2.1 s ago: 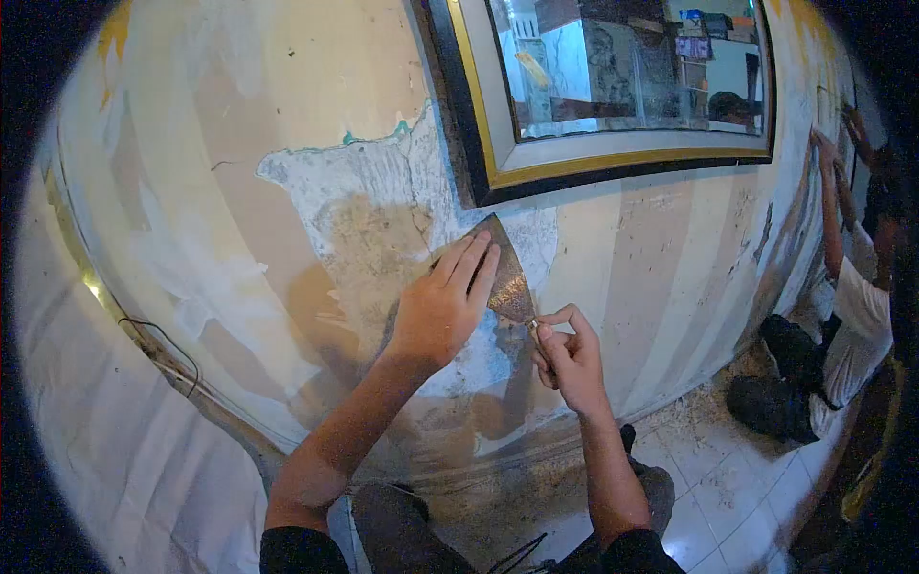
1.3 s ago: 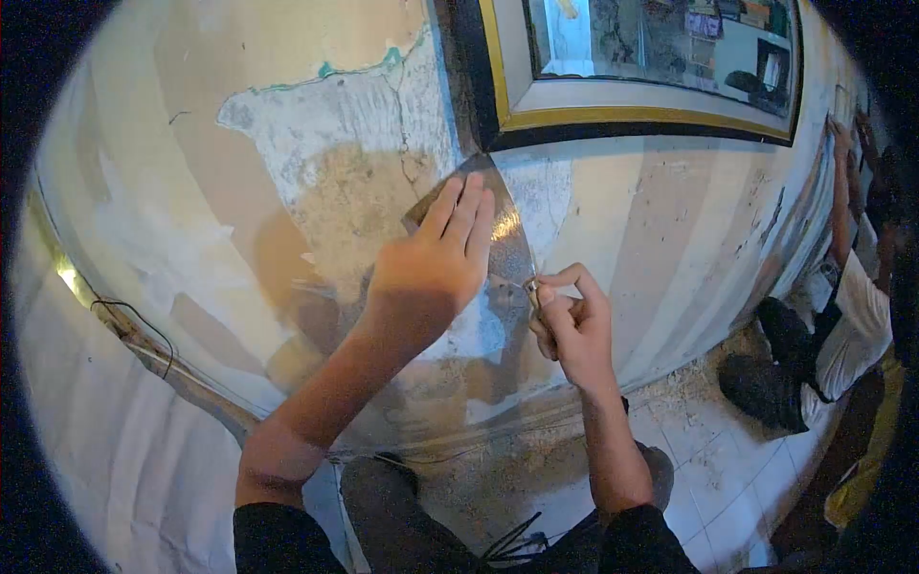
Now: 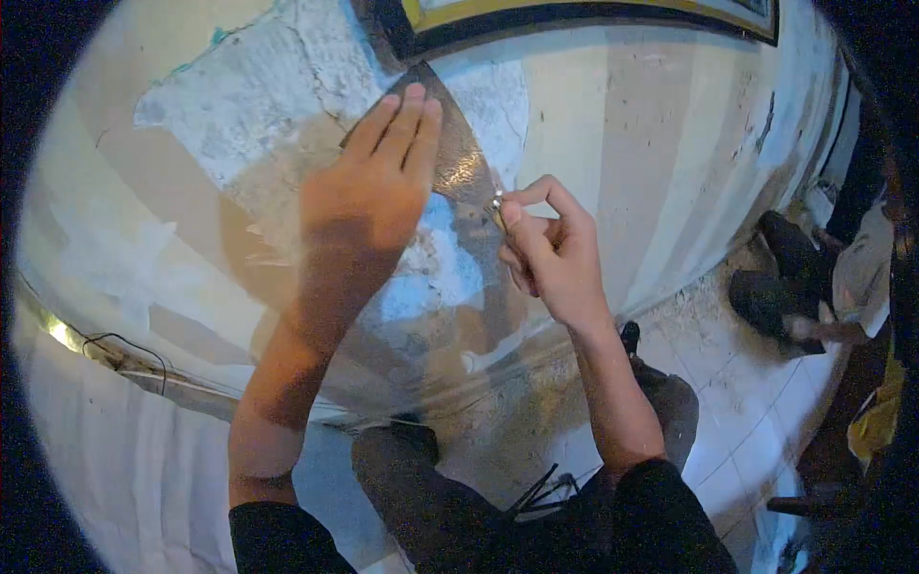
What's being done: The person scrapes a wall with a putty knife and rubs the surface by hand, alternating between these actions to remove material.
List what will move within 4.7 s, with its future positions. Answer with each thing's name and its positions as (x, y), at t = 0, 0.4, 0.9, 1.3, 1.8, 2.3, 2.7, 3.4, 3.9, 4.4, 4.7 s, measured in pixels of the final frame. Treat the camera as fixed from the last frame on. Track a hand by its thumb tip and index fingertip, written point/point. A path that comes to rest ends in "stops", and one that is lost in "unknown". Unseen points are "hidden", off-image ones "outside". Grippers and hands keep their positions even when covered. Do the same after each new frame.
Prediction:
metal putty knife: (465, 172) (455, 169) (474, 192) (468, 188) (470, 165) (459, 172) (457, 179) (466, 184) (463, 167) (469, 202) (474, 184)
left hand: (408, 169)/(430, 112) (391, 161)/(423, 105) (411, 178)/(440, 116) (408, 172)/(429, 112) (412, 157)/(427, 101) (403, 162)/(424, 101) (397, 158)/(429, 95) (409, 161)/(449, 106) (410, 145)/(454, 95) (412, 174)/(451, 124) (411, 148)/(454, 101)
right hand: (508, 207)/(509, 212) (492, 209)/(496, 215) (515, 220)/(512, 226) (505, 220)/(507, 225) (502, 190)/(502, 200) (502, 207)/(504, 210) (492, 211)/(494, 216) (500, 232)/(497, 232) (497, 211)/(495, 209) (498, 238)/(501, 237) (505, 224)/(505, 227)

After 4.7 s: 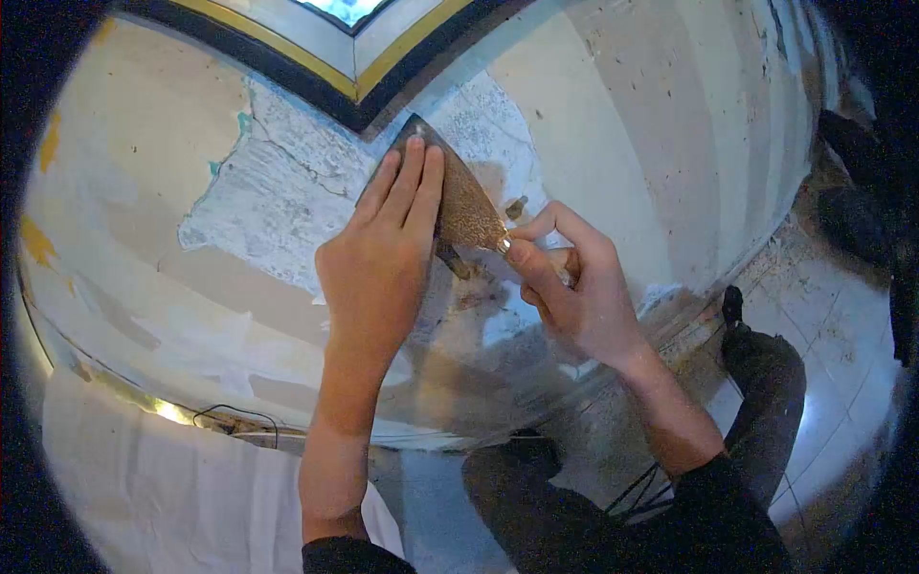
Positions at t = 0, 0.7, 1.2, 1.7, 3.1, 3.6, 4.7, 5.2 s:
metal putty knife: (474, 220) (470, 207) (462, 221) (459, 205) (639, 430) (637, 383) (426, 255) (437, 206)
left hand: (405, 206)/(426, 147) (400, 202)/(436, 136) (393, 197)/(427, 132) (399, 201)/(416, 139) (554, 200)/(556, 158) (608, 430)/(611, 395) (630, 393)/(627, 361) (645, 398)/(650, 369)
right hand: (515, 250)/(521, 251) (512, 240)/(516, 243) (502, 240)/(507, 239) (499, 240)/(510, 246) (647, 425)/(649, 413) (660, 383)/(661, 367) (411, 431)/(441, 410) (450, 368)/(455, 351)

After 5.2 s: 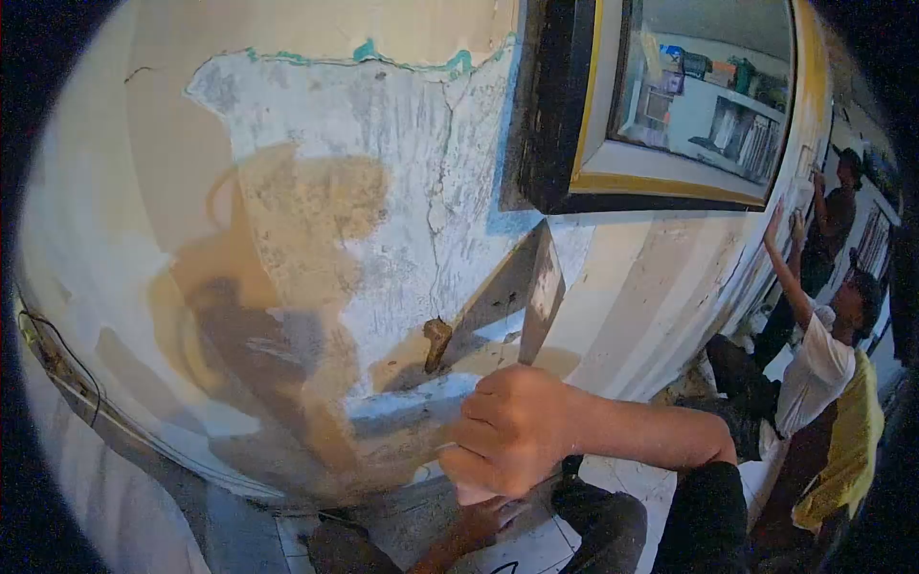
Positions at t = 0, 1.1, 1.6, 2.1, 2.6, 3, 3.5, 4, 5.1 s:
metal putty knife: (538, 319) (530, 359) (531, 345) (532, 349) (543, 323) (541, 346) (554, 313) (548, 319) (592, 391)
left hand: (508, 519)/(521, 496) (515, 524)/(527, 506) (514, 529)/(527, 512) (514, 530)/(527, 512) (511, 534)/(528, 517) (513, 532)/(528, 515) (514, 538)/(527, 522) (512, 537)/(526, 520) (506, 532)/(521, 519)
right hand: (469, 472)/(495, 458) (498, 490)/(526, 476) (486, 495)/(516, 473) (474, 487)/(520, 474) (480, 485)/(501, 468) (480, 503)/(514, 491) (479, 448)/(523, 446) (478, 465)/(516, 446) (572, 485)/(567, 488)

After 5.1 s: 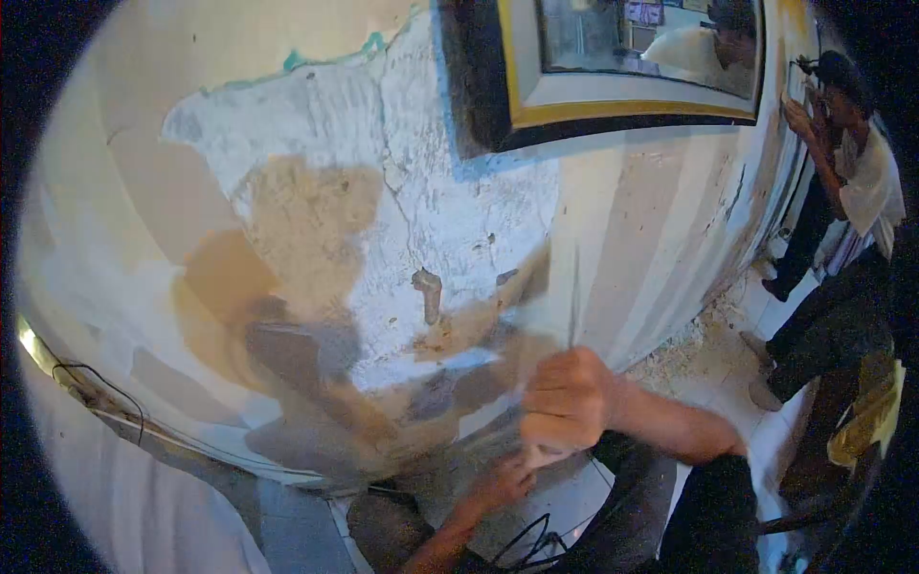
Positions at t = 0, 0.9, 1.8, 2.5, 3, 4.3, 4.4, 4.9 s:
metal putty knife: (574, 319) (577, 428) (594, 420) (523, 483) (538, 465) (625, 200) (535, 156) (483, 121)
left hand: (536, 478)/(549, 463) (530, 252)/(550, 215) (560, 207)/(441, 131) (513, 511)/(485, 484) (494, 519)/(468, 492) (528, 536)/(532, 522) stops
right hand: (566, 416)/(563, 420) (566, 425)/(569, 431) (583, 416)/(589, 424) (517, 489)/(517, 482) (538, 470)/(542, 463) (625, 348)/(618, 263) (561, 286)/(527, 197) (513, 229)/(480, 156)

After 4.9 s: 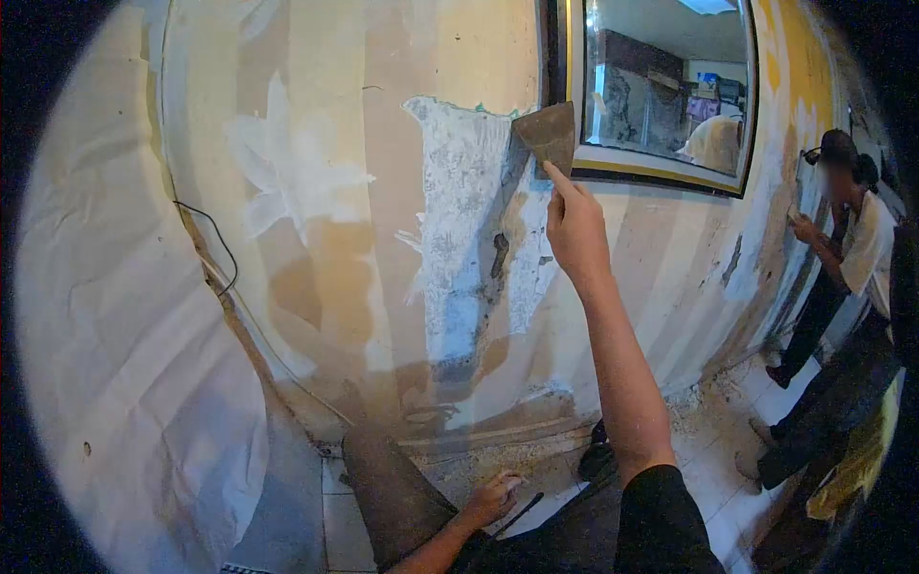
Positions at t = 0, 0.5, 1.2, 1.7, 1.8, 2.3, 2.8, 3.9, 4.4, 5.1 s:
metal putty knife: (554, 155) (551, 159) (551, 156) (544, 159) (545, 159) (543, 163) (544, 158) (552, 221) (512, 498) (501, 491)
left hand: (512, 494)/(521, 480) (515, 495)/(523, 478) (515, 499)/(526, 483) (514, 498)/(525, 483) (513, 498)/(523, 482) (512, 499)/(524, 485) (513, 498)/(524, 483) (499, 460)/(511, 443) (483, 144)/(506, 108) (488, 218)/(521, 195)
right hand: (558, 195)/(551, 167) (553, 197)/(550, 165) (552, 189)/(548, 160) (542, 199)/(541, 170) (542, 200)/(540, 169) (538, 201)/(538, 171) (534, 201)/(539, 165) (551, 267)/(555, 235) (522, 499)/(512, 489) (516, 499)/(512, 495)

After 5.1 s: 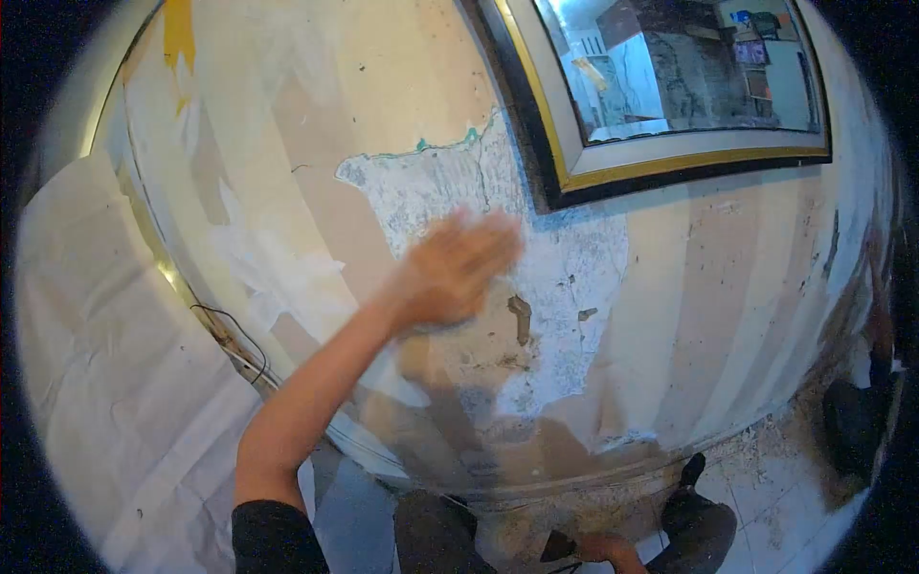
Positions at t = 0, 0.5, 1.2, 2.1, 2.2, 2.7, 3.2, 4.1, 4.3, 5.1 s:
metal putty knife: (566, 545) (569, 544) (570, 540) (571, 539) (572, 539) (572, 540) (574, 539) (578, 535) (576, 535) (457, 257)
left hand: (482, 284)/(515, 247) (391, 201)/(423, 151) (421, 130)/(383, 65) (409, 116)/(417, 56) (407, 118)/(415, 59) (388, 131)/(391, 104) (373, 134)/(386, 121) (357, 167)/(375, 129) (374, 158)/(405, 113) (423, 262)/(450, 207)
right hand: (579, 555)/(578, 549) (576, 549)/(574, 527) (580, 548)/(580, 534) (583, 548)/(582, 537) (583, 549)/(582, 538) (577, 550)/(579, 538) (582, 552)/(584, 533) (584, 542)/(589, 528) (583, 541)/(590, 529) (486, 310)/(481, 254)

